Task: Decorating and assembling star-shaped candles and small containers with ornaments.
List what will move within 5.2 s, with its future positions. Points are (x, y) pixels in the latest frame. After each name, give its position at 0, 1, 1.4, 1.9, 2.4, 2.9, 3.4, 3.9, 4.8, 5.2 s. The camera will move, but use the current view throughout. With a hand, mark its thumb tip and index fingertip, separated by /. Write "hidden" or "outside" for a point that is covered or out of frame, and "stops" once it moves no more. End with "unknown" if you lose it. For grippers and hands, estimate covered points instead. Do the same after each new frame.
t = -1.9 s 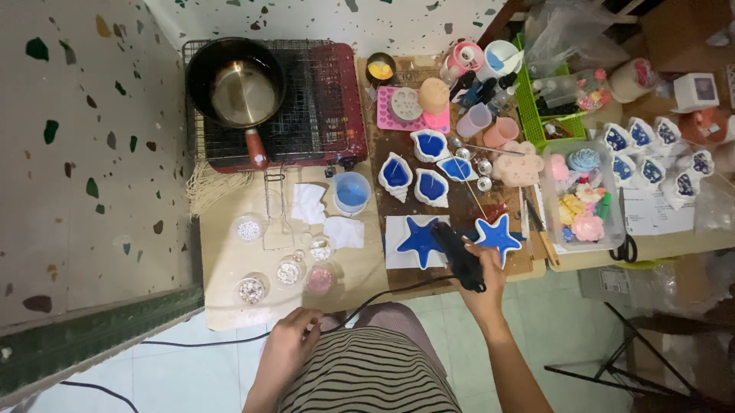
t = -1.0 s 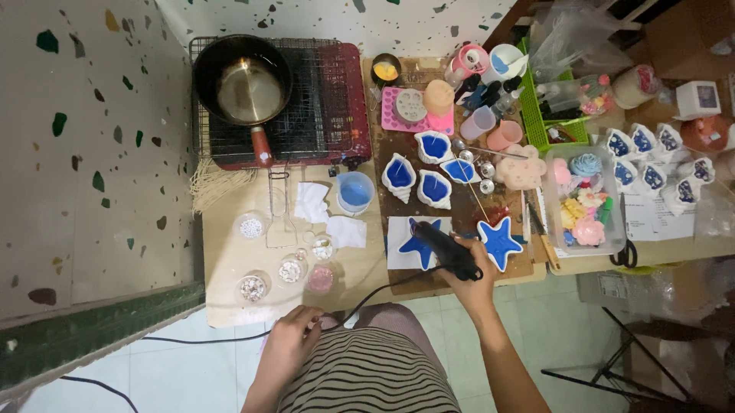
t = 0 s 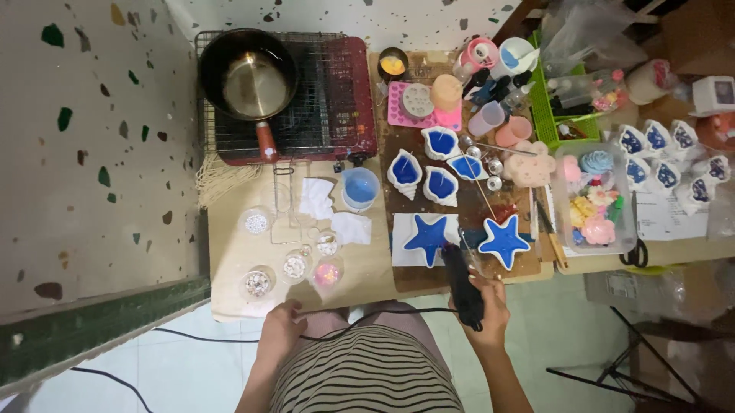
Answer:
black corded heat gun: (462, 286) (457, 295) (481, 266) (462, 263) (452, 290) (453, 293) (437, 291) (433, 297) (442, 302) (434, 278)
left hand: (303, 323)/(298, 306) (300, 327)/(298, 313) (286, 290)/(288, 283) (260, 332)/(261, 329) (293, 272)/(295, 270) (292, 268)/(292, 269) (290, 268)/(291, 270) (299, 266)/(295, 264) stops
right hand: (451, 297)/(469, 278) (458, 306)/(460, 290) (471, 279)/(494, 255) (452, 275)/(472, 251) (443, 306)/(463, 279) (444, 301)/(460, 285) (438, 302)/(444, 283) (435, 312)/(436, 293) (442, 317)/(447, 296) (430, 299)/(437, 273)

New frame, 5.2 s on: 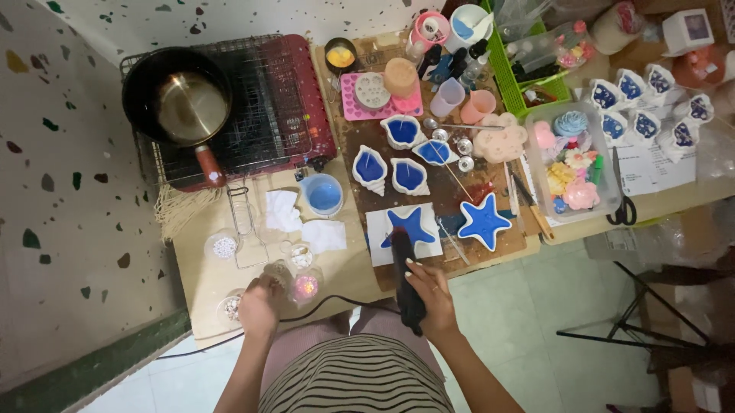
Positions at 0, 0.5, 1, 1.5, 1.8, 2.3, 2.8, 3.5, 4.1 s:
black corded heat gun: (408, 279) (398, 265) (410, 277) (421, 263) (418, 271) (423, 287) (431, 295) (430, 294) (429, 289)
left hand: (278, 287)/(273, 283) (275, 288)/(271, 282) (276, 289)/(272, 284) (277, 291)/(274, 283) (298, 282)/(293, 274) (390, 287)/(391, 279) (428, 271)/(433, 282) (427, 272)/(435, 276) (424, 267)/(433, 273)
right hand: (407, 300)/(408, 274) (398, 283)/(400, 260) (411, 293)/(411, 271) (423, 280)/(425, 258) (425, 284)/(421, 263) (427, 301)/(426, 281) (433, 310)/(437, 290) (422, 331)/(437, 313) (422, 322)/(436, 307)

